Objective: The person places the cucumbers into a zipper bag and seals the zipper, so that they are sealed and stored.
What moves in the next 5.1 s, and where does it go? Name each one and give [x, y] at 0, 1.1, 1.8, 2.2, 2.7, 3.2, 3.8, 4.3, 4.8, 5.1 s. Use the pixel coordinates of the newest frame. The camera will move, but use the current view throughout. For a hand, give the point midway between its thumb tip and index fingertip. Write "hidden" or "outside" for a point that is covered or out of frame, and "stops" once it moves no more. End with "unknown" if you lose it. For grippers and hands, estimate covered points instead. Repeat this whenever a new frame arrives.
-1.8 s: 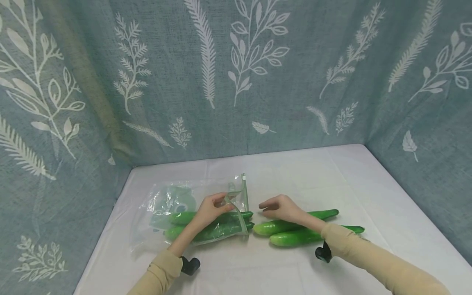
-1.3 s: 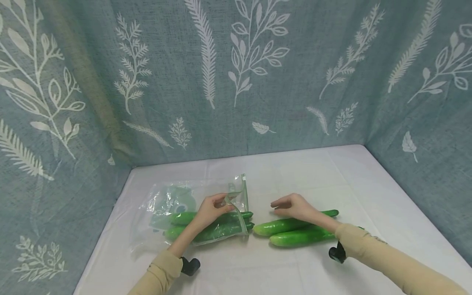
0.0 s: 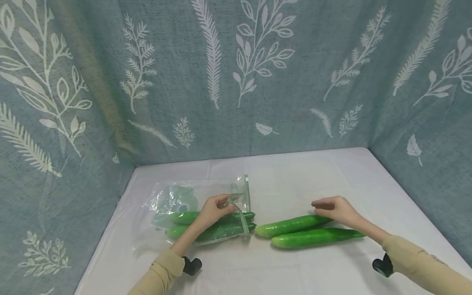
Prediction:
green cucumber: [296, 224] [296, 224] [298, 223] [298, 223] [298, 223] [298, 222] [299, 219] [301, 216] [304, 204] [303, 200]
right hand: [301, 205] [323, 211] [318, 213] [318, 214] [319, 214] [320, 210] [321, 206] [324, 204] [330, 197] [329, 195]

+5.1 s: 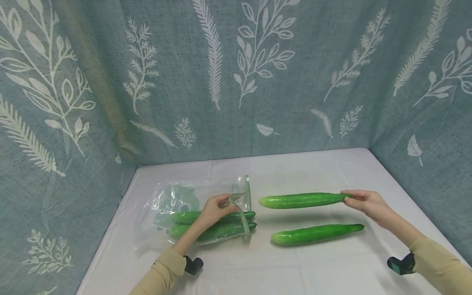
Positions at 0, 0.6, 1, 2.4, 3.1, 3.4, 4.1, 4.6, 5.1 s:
green cucumber: [303, 200] [296, 201] [288, 203] [264, 202] [253, 204] [247, 203] [237, 204] [227, 205] [220, 204]
right hand: [329, 195] [321, 196] [313, 195] [288, 195] [276, 197] [271, 198] [260, 201] [249, 205] [243, 205]

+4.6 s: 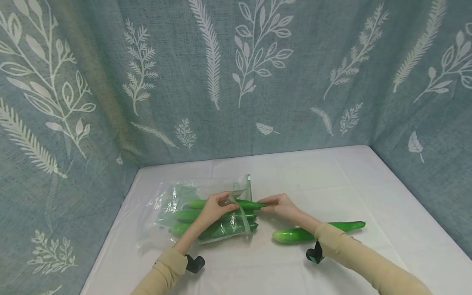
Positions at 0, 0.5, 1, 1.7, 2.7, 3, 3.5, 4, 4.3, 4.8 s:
green cucumber: [227, 204] [221, 203] [217, 204] stops
right hand: [250, 204] [243, 204] [241, 205] [242, 204] [244, 203] [247, 203] [264, 203] [286, 201] [300, 204] [323, 207]

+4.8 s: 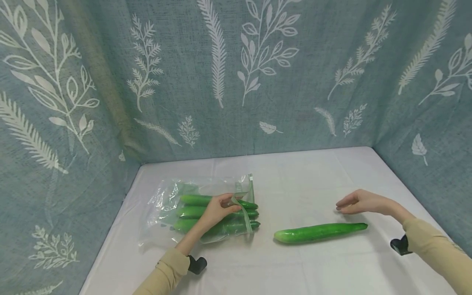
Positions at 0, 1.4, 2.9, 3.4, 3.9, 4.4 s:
green cucumber: [320, 232] [320, 232] [314, 230] [313, 218] [314, 206] [307, 198]
right hand: [326, 208] [341, 224] [338, 216] [339, 208] [342, 198] [333, 194]

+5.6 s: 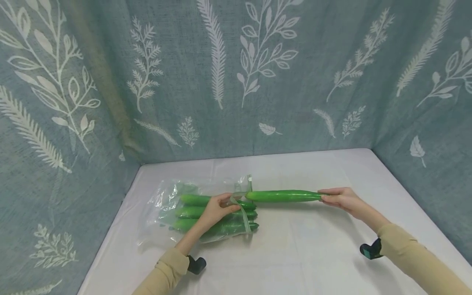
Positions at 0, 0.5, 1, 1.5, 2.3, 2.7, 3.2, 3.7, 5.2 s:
green cucumber: [284, 196] [272, 196] [262, 195] [253, 194] [236, 192] [229, 191] [223, 191] stops
right hand: [308, 193] [296, 193] [285, 192] [275, 193] [258, 193] [251, 194] [244, 195] [240, 195] [249, 206]

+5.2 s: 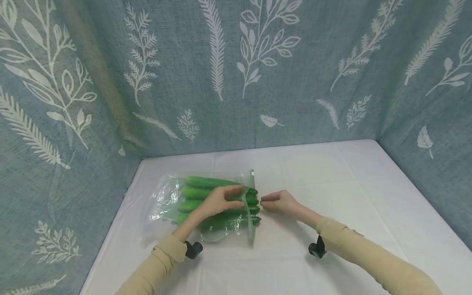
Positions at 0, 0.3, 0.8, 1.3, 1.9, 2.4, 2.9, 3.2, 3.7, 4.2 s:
clear zipper bag: [201, 207] [201, 207] [201, 207] [201, 208] [220, 210] [244, 187] [250, 179] [255, 181] [258, 186] [244, 184]
left hand: [234, 193] [233, 182] [240, 169] [245, 170] [228, 157] [196, 124] [187, 122] [208, 125] [223, 133] [191, 126]
right hand: [251, 200] [254, 215] [242, 241] [240, 244] [268, 213] [295, 150] [308, 133] [278, 124] [224, 136] [268, 141]

